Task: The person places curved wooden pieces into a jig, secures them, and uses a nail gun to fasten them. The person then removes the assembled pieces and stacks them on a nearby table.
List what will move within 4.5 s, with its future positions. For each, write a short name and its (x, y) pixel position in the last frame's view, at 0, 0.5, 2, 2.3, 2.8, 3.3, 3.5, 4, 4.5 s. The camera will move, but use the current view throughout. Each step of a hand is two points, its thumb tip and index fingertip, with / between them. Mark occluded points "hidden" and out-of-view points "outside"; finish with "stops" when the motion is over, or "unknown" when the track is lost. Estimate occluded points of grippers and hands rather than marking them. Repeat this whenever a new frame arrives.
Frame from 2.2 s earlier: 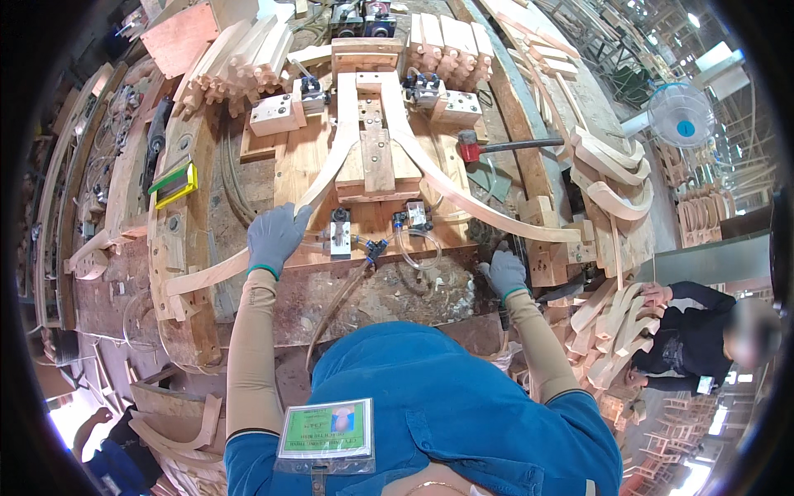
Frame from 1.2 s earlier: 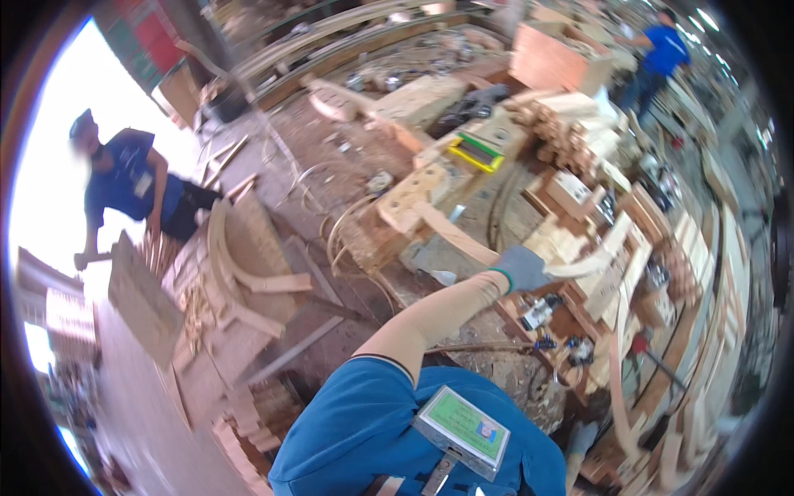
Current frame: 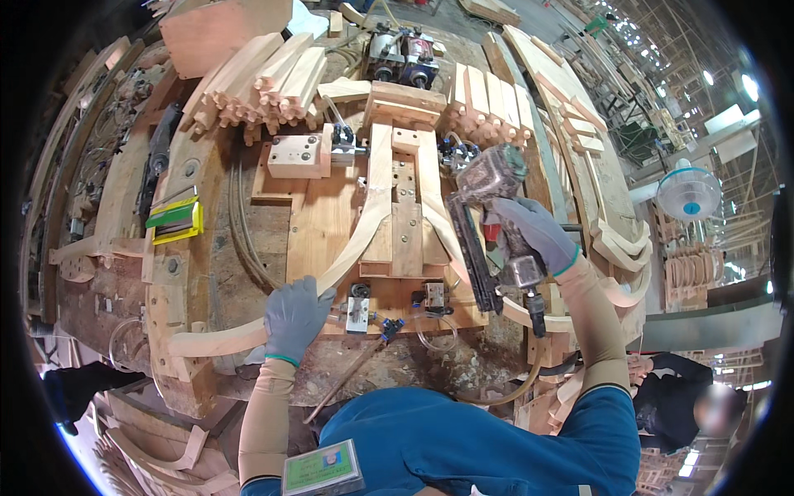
pneumatic nail gun: (499, 226) (475, 213) (412, 197) (420, 215) (520, 373) (506, 335) (497, 337) (517, 347) (517, 347)
curved wooden chair leg: (340, 270) (335, 263) (321, 267) (322, 273) (346, 287) (351, 296) (351, 321) stops
left hand: (330, 294)/(310, 293) (329, 297)/(308, 296) (332, 296)/(312, 295) (331, 296)/(311, 295) (329, 287)/(305, 287) (324, 292)/(305, 278) (338, 304)/(335, 286) (360, 287)/(354, 282) (362, 284)/(357, 282)
right hand: (503, 205)/(493, 212) (478, 190)/(473, 202) (418, 181)/(416, 190) (426, 201)/(424, 205) (510, 376)/(516, 352) (491, 330)/(496, 326) (470, 324)/(477, 319) (433, 300)/(432, 289) (445, 315)/(447, 310)

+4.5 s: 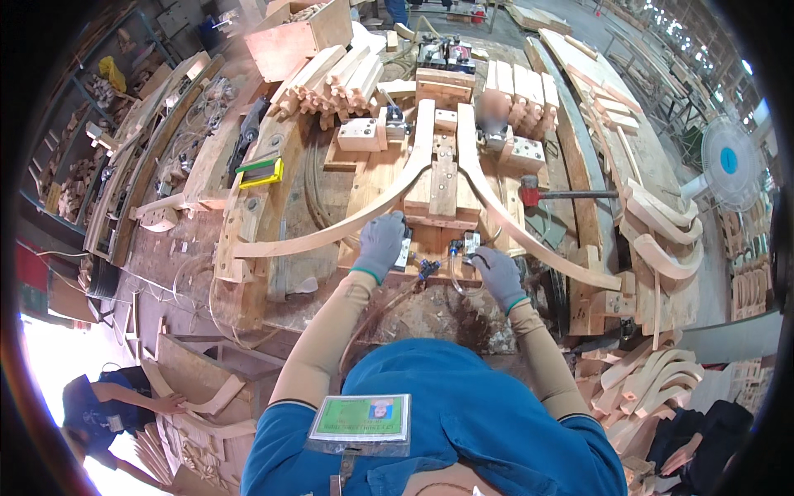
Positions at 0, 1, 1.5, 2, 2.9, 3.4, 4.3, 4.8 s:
curved wooden chair leg: (372, 211) (323, 207) (275, 419) outside outside outside outside outside
curved wooden chair leg: (506, 221) (533, 95) (430, 179) (322, 416) outside outside stops
left hand: (401, 227)/(397, 226) (331, 225)/(326, 212) (303, 435)/(293, 429) outside outside outside outside outside
right hand: (474, 258)/(477, 257) (544, 147)/(544, 112) (474, 221)/(455, 168) (376, 444)/(361, 390) outside/(251, 493) outside stops

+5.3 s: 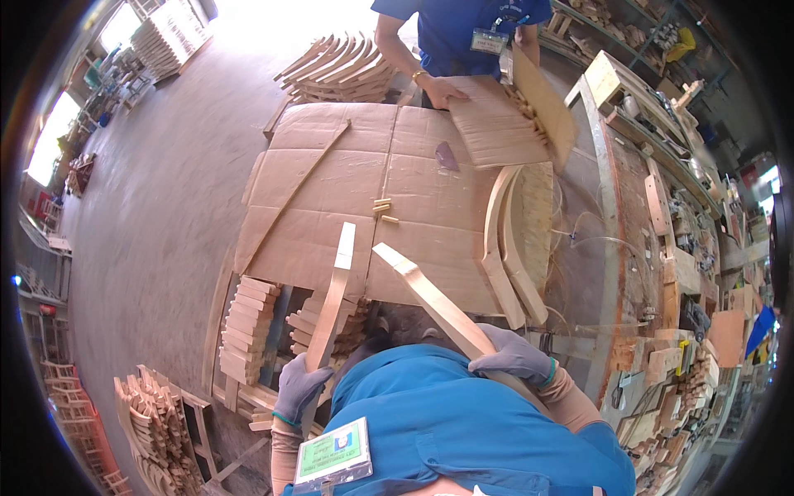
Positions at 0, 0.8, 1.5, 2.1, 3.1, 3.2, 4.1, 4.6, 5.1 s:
curved wooden chair leg: (323, 337) (332, 324) (333, 321) (330, 324) (372, 325) (378, 320) (316, 275) (292, 284) (292, 274)
curved wooden chair leg: (459, 325) (466, 333) (467, 333) (472, 327) (514, 316) (525, 314) (465, 217) (455, 226) (455, 226)
handful of short wooden dowels: (385, 208) (385, 208) (385, 208) (385, 208) (385, 208) (385, 208) (385, 208) (385, 208) (390, 224)
left hand: (330, 369)/(322, 369) (329, 368)/(331, 367) (331, 367)/(322, 362) (330, 368)/(320, 365) (376, 372)/(364, 370) (382, 366)/(369, 366) (315, 322)/(306, 323) (296, 326)/(288, 327) (287, 320)/(282, 325)
right hand: (471, 368)/(466, 332) (469, 366)/(463, 332) (469, 364)/(464, 333) (477, 358)/(471, 327) (524, 348)/(519, 315) (532, 348)/(530, 316) (456, 221)/(477, 204) (400, 223)/(395, 197) (386, 230)/(384, 225)

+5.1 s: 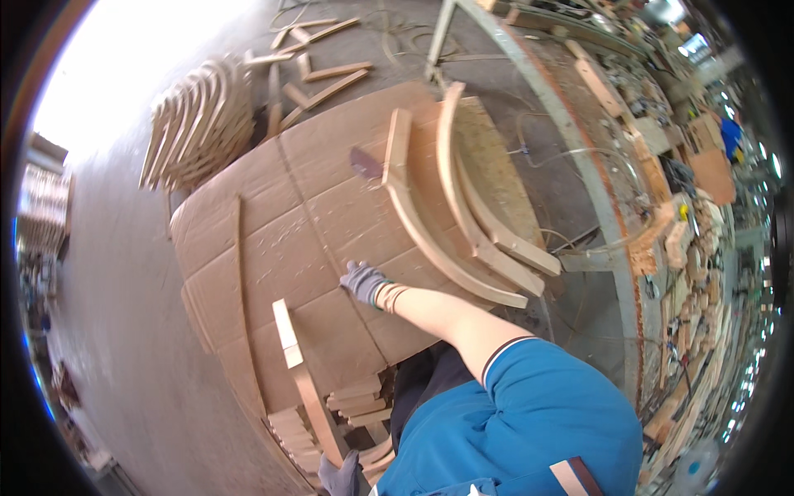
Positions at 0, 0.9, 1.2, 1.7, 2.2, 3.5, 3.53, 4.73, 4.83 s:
curved wooden chair leg: (316, 412) (374, 319) (375, 326) (376, 345) (369, 337) (371, 306) (376, 299) (383, 340) (384, 353)
pair of curved wooden legs: (464, 201) (464, 201) (464, 201) (464, 201) (464, 201) (592, 121) (594, 116) (604, 121) (604, 121)
handful of short wooden dowels: (354, 278) (637, 155) (636, 171) (642, 175) (592, 146) stops
left hand: (352, 454)/(352, 460) (407, 382)/(399, 391) (411, 387)/(404, 390) (421, 404)/(410, 401) (415, 394)/(398, 397) (426, 353)/(415, 348) (427, 350)/(415, 345) (430, 393)/(415, 397) (429, 398)/(415, 402)
right hand: (353, 285)/(347, 279) (647, 151)/(645, 157) (635, 163)/(638, 162) (646, 171)/(646, 169) (590, 160)/(589, 146) (590, 127)/(591, 92) (594, 126)/(595, 93) (556, 148)/(556, 140) (528, 177)/(526, 168)

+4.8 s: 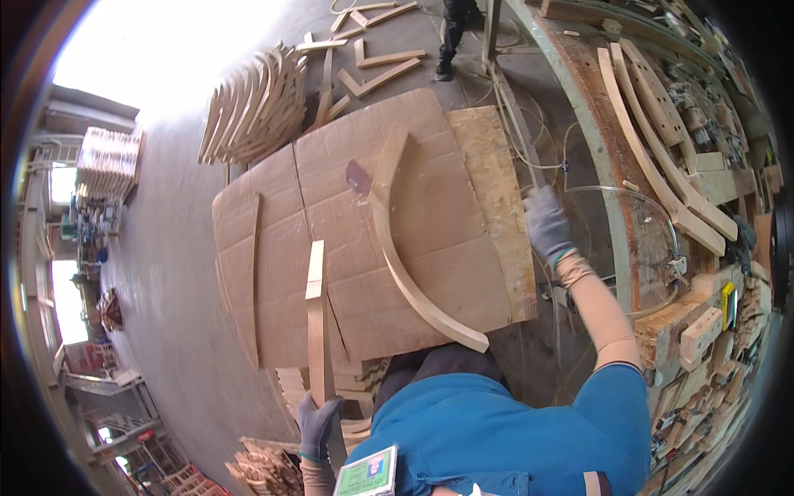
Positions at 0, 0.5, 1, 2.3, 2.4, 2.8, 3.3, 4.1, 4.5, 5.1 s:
curved wooden chair leg: (319, 350) (317, 373) (315, 357) (298, 329) (299, 324) (304, 327) (294, 349) (321, 275) stops
curved wooden chair leg: (397, 270) (397, 270) (397, 270) (397, 270) (397, 270) (397, 270) (397, 270) (391, 276) (378, 268) (385, 273)
dark purple sandpaper piece: (357, 179) (357, 179) (357, 179) (357, 179) (357, 179) (357, 179) (357, 179) (357, 179) (357, 179) (389, 179)
large brown cardboard sheet: (360, 238) (354, 243) (362, 239) (371, 240) (382, 238) (386, 232) (367, 238) stops
left hand: (336, 397)/(331, 395) (337, 417)/(332, 415) (335, 398)/(332, 396) (327, 370)/(327, 368) (322, 367)/(322, 366) (320, 370)/(317, 370) (310, 386)/(306, 381) (320, 299)/(309, 291) (352, 300)/(329, 280) (366, 313)/(342, 300)
right hand: (532, 212)/(532, 200) (466, 214)/(494, 205) (493, 200)/(504, 202) (492, 218)/(496, 221) (505, 224)/(510, 227) (522, 230)/(527, 233) (533, 231)/(540, 222) (430, 316)/(439, 292) (401, 297)/(412, 274) (410, 198)/(418, 178)

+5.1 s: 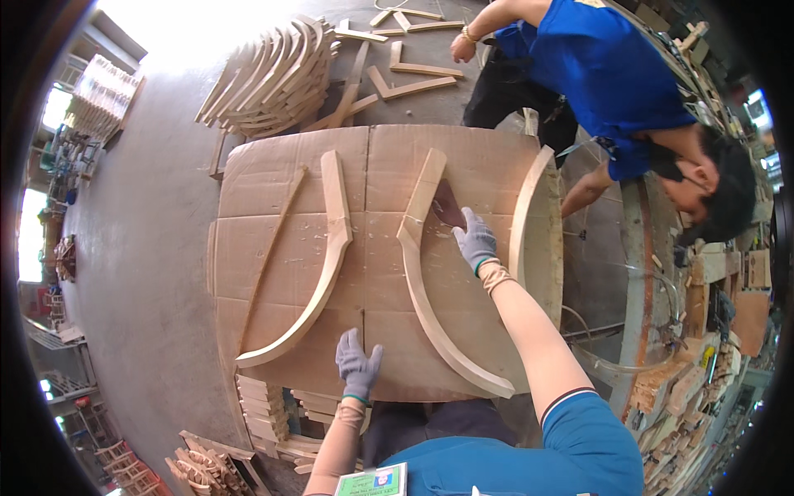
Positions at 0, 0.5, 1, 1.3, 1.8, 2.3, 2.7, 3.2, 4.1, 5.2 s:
curved wooden chair leg: (325, 285) (325, 285) (339, 293) (347, 287) (328, 285) (325, 272) stops
curved wooden chair leg: (421, 301) (421, 301) (421, 302) (416, 295) (404, 300) (412, 305) stops
pair of curved wooden legs: (520, 229) (520, 229) (520, 229) (520, 229) (520, 229) (520, 229) (520, 229) (520, 229) (523, 270) (535, 247)
dark purple sandpaper piece: (448, 206) (471, 222) (478, 251) stops
left hand: (380, 347)/(354, 329) (335, 347)/(308, 328) (328, 331)/(315, 315) (338, 324)/(323, 306) (327, 344)/(304, 317) (330, 418)/(305, 397) (366, 420)/(338, 406) (391, 460)/(364, 454) outside outside
right hand: (455, 230)/(467, 211) (457, 232)/(469, 227) (428, 331)/(444, 308) (418, 322)/(432, 301) (425, 337)/(438, 320) (480, 367)/(490, 355) (543, 370)/(551, 358) (526, 369)/(529, 351) (495, 372)/(524, 333) (509, 268)/(519, 251)

